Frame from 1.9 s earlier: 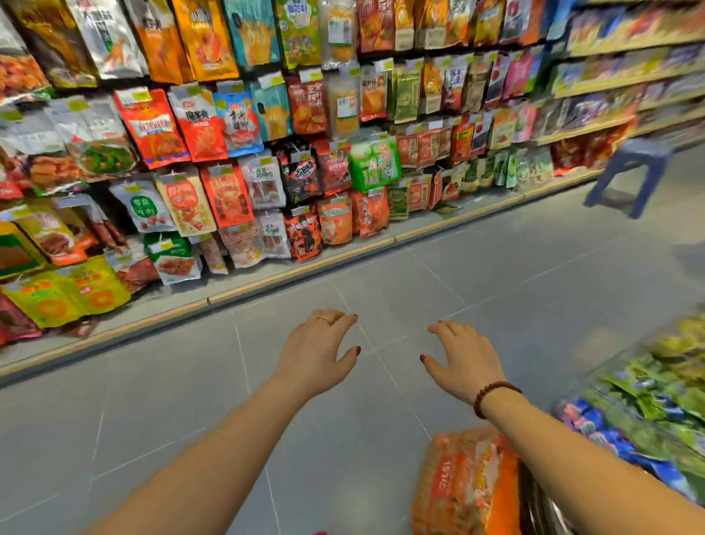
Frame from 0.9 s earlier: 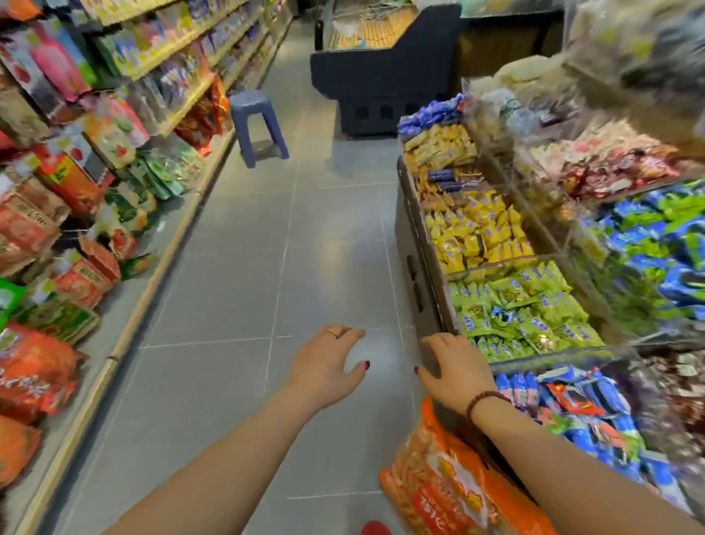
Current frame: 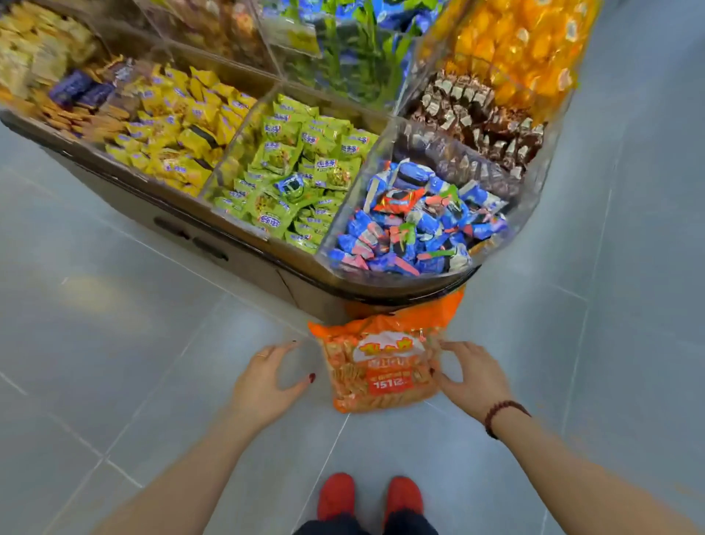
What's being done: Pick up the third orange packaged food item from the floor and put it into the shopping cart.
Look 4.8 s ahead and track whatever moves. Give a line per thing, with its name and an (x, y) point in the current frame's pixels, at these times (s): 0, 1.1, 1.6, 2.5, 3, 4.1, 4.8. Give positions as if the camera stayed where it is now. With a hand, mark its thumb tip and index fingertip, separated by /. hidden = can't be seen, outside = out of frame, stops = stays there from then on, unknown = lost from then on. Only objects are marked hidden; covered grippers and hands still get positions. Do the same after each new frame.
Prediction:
orange bag of rice crackers: (384, 357) (385, 354) (438, 389) hidden hidden outside outside
left hand: (313, 375)/(298, 344) (344, 366)/(342, 357) (390, 397)/(383, 379) unknown
right hand: (433, 370)/(438, 346) (430, 354)/(434, 349) (500, 407)/(501, 413) unknown

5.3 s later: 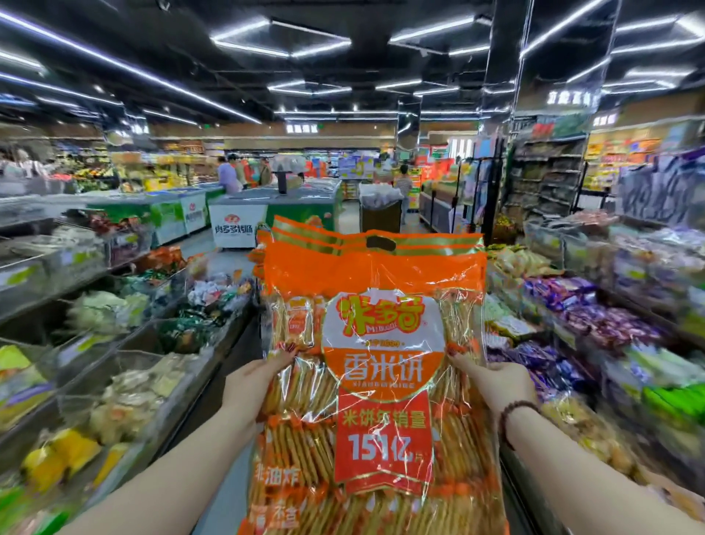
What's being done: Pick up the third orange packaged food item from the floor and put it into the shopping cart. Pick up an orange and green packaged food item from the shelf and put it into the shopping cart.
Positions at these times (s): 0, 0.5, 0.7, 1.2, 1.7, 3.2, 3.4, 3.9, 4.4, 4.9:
orange bag of rice crackers: (377, 386) (366, 281) (358, 261) (316, 232) (300, 215) (279, 226) (280, 228) (281, 230) (288, 221) (288, 221)
left hand: (296, 354)/(291, 363) (320, 264)/(312, 279) (318, 250)/(310, 265) (283, 224)/(281, 234) (273, 202)/(269, 216) (271, 226)/(263, 223) (279, 231)/(277, 230) (278, 233)/(276, 232) (253, 230)/(248, 232) (235, 266)/(226, 270)
right hand: (451, 351)/(476, 381) (405, 264)/(425, 276) (389, 248)/(407, 257) (339, 221)/(352, 231) (320, 206)/(330, 216) (288, 228)/(293, 221) (286, 232)/(289, 231) (286, 233)/(289, 232) (271, 232)/(268, 232) (248, 255)/(238, 255)

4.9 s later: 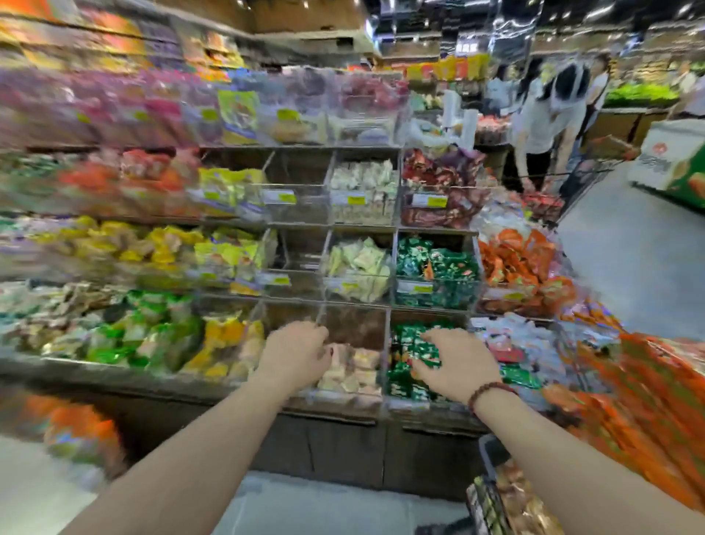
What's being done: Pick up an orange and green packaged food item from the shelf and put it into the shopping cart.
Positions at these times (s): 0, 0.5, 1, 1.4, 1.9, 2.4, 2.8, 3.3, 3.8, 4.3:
orange and green bag of rice crackers: (72, 432) (72, 432) (72, 432) (72, 432) (72, 432) (72, 432) (80, 434) (86, 435) (36, 430) (10, 360)
left hand: (330, 343)/(324, 335) (37, 462)/(36, 454) outside outside outside outside (24, 464)/(38, 442) (42, 458)/(53, 442) outside/(6, 435) outside
right hand: (408, 352)/(417, 334) (156, 420)/(179, 392) (5, 429)/(33, 402) outside outside (29, 460)/(60, 454) (85, 471)/(118, 458) (91, 466)/(111, 452) (35, 469)/(59, 459) outside

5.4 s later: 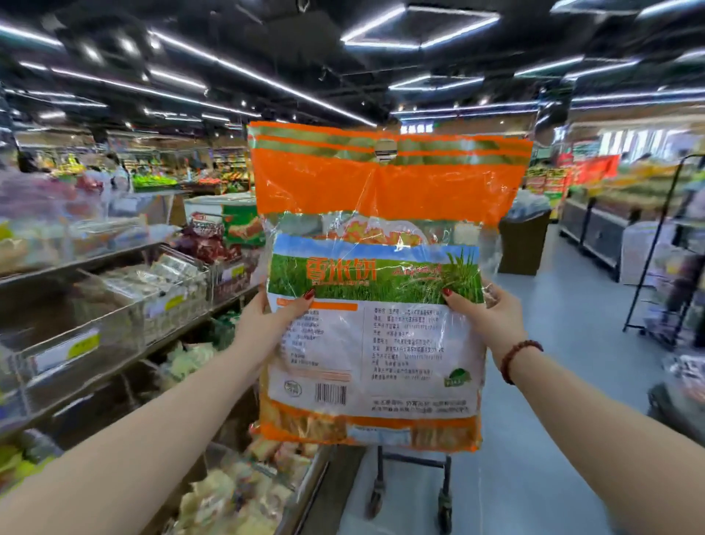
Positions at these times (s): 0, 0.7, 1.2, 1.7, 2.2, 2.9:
orange and green bag of rice crackers: (378, 287) (424, 230) (429, 224) (427, 235) (423, 251) (424, 249)
left hand: (311, 299)/(297, 290) (388, 225)/(376, 223) (401, 220)/(395, 210) (403, 221)/(398, 217) (409, 231)/(393, 236) (420, 238)/(418, 235)
right hand: (443, 296)/(453, 283) (460, 222)/(466, 222) (456, 210)/(469, 219) (452, 217)/(458, 223) (439, 233)/(450, 240) (427, 237)/(430, 234)

